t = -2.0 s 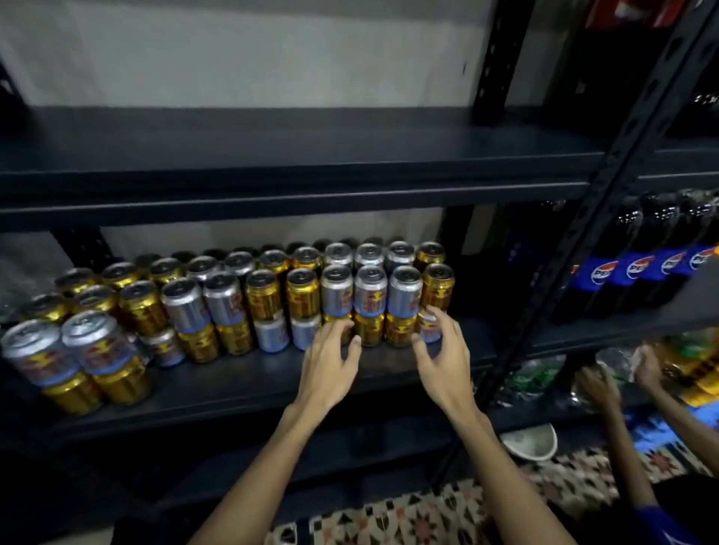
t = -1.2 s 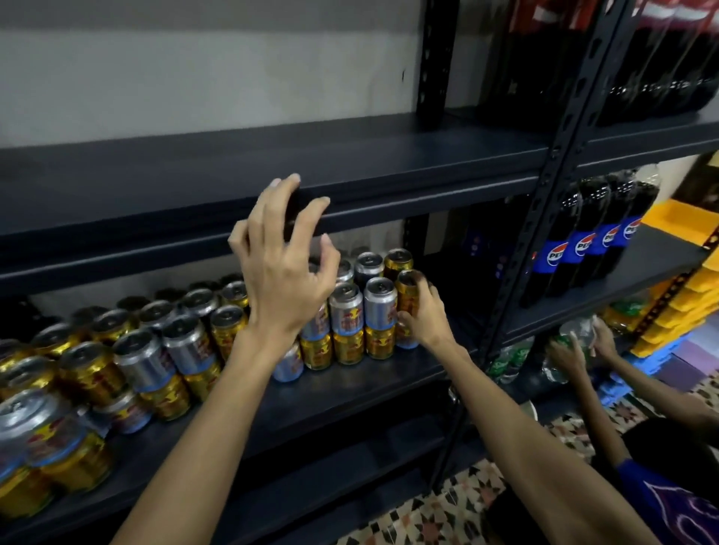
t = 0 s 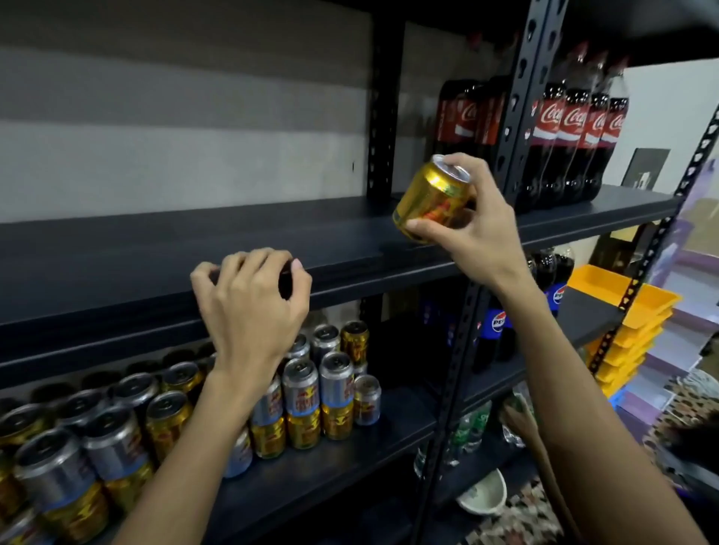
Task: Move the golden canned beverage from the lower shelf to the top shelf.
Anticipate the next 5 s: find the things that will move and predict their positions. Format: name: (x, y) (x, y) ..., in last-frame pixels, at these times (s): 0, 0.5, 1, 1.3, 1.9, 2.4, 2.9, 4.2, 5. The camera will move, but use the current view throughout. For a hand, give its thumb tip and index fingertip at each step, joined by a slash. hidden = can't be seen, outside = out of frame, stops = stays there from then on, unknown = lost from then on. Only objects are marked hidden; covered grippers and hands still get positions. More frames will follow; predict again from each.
golden can: (431, 198) (398, 196) (406, 195) stops
left hand: (291, 258)/(284, 261) (290, 240)/(274, 250) (297, 242)/(293, 238) (301, 242)/(296, 234) (303, 241)/(296, 233) (303, 242)/(295, 232) (303, 241)/(295, 233) (296, 422)/(300, 396) (286, 474)/(288, 465)
right hand: (412, 226)/(439, 165) (388, 219)/(399, 172) (385, 220)/(408, 170) (394, 218)/(413, 169) (394, 219)/(413, 170) (393, 219)/(412, 170) (394, 219)/(419, 161) (378, 372)/(383, 344) (342, 358)/(355, 333)

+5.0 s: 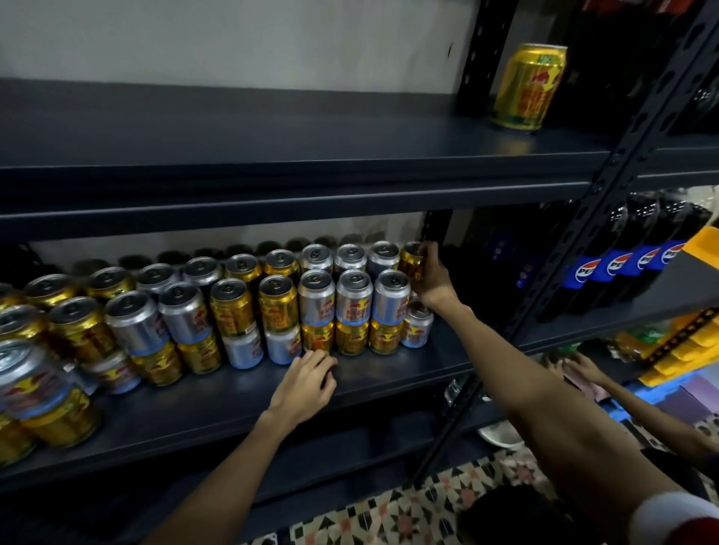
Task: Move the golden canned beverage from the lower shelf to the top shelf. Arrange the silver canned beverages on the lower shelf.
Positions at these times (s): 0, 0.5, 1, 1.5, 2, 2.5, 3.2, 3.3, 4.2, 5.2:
golden can: (413, 262) (446, 255) (557, 182) outside outside (558, 6) (553, 14) stops
silver can: (417, 325) (417, 325) (417, 325) (417, 325) (417, 325) (417, 325) (417, 325) (417, 325) (417, 323) (452, 310)
left hand: (331, 372)/(333, 365) (359, 326)/(367, 317) (375, 65)/(369, 58) (380, 116)/(358, 122) (380, 119)/(357, 120) (380, 118)/(357, 120) (372, 100)/(347, 99) (369, 112)/(348, 120) (338, 362)/(343, 356) (338, 365)/(338, 371)
right hand: (398, 278)/(417, 254) (433, 271)/(456, 240) (524, 201)/(600, 130) outside outside (538, 9)/outside (535, 50)/outside (527, 89)/(615, 18) (419, 335)/(422, 303) (446, 326)/(450, 297)

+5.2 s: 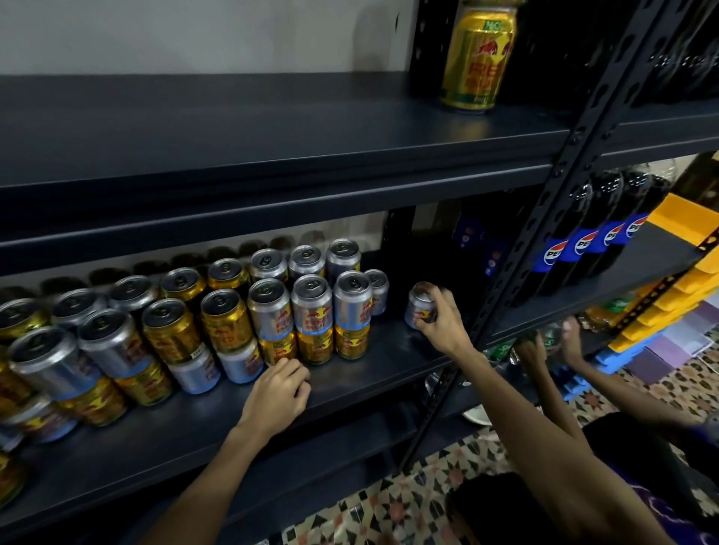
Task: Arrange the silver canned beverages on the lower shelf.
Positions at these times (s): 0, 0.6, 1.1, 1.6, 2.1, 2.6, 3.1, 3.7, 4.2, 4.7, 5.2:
silver can: (421, 306) (413, 304) (411, 306) (409, 309) stops
silver can: (377, 292) (377, 292) (377, 292) (377, 292) (389, 278) (400, 264) (427, 275) stops
right hand: (417, 322)/(419, 291) (411, 321)/(413, 291) (409, 321)/(414, 290) (388, 300)/(398, 266) (368, 301)/(366, 274) (392, 276)/(397, 244) (427, 284)/(424, 254) (410, 294)/(417, 253) (417, 294)/(423, 255) (401, 280)/(415, 249) (337, 325)/(347, 278)

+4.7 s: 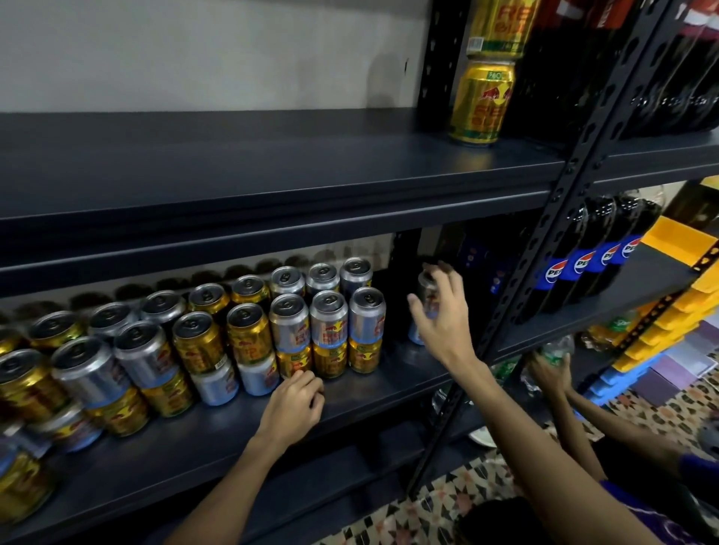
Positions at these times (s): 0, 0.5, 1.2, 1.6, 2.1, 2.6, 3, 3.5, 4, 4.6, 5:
silver can: (367, 315) (367, 315) (427, 336) (440, 349) stops
right hand: (414, 296)/(426, 267) (353, 338)/(362, 294) (417, 353)/(427, 314) (430, 368)/(439, 333) (429, 369)/(437, 331) (429, 369)/(439, 330) (419, 341)/(459, 305) (417, 316)/(439, 304) (418, 313)/(438, 300) (417, 315)/(446, 298) (428, 366)/(436, 333)

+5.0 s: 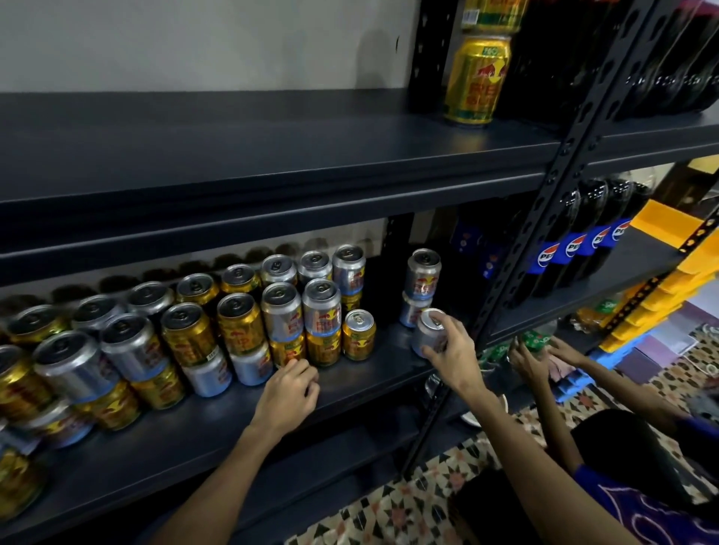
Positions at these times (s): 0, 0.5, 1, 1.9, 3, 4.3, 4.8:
silver can: (349, 270) (349, 270) (349, 270) (351, 267) (441, 301) stops
right hand: (422, 351)/(429, 318) (427, 348)/(433, 317) (392, 309)/(402, 278) (349, 286)/(351, 253) (430, 315)/(443, 279) (432, 321)/(448, 278) (431, 318)/(463, 272)

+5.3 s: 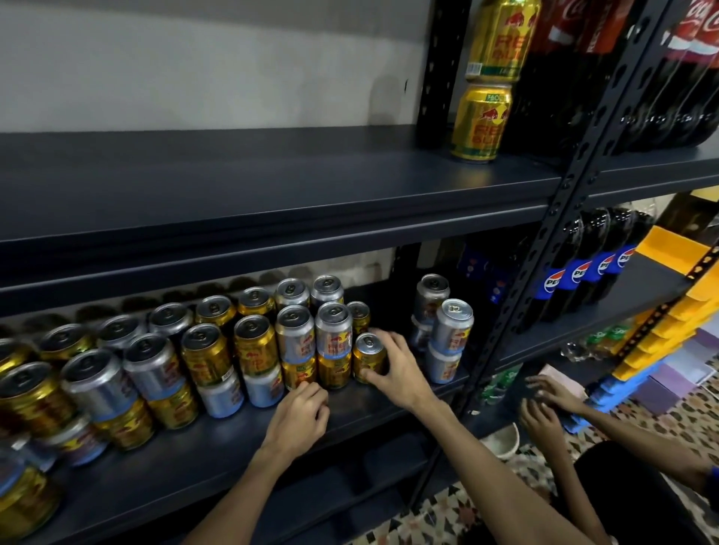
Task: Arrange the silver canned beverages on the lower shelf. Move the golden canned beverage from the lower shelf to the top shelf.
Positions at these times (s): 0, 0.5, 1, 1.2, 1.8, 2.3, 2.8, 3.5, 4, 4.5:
golden can: (368, 358) (367, 356) (399, 330) (418, 307) (534, 134) (522, 133) (514, 130) (522, 130) (523, 129) (515, 131)
left hand: (321, 407)/(324, 410) (322, 403)/(326, 403) (367, 277)/(380, 265) (340, 162)/(338, 155) (334, 166)/(314, 166) (337, 165)/(318, 163) stops
right hand: (362, 373)/(368, 332) (352, 375)/(362, 339) (380, 354)/(395, 306) (394, 333)/(416, 270) (514, 148)/(557, 90) (508, 144)/(532, 90) (501, 140)/(527, 88) (503, 151)/(545, 87) (502, 152)/(546, 87) (497, 155)/(539, 85)

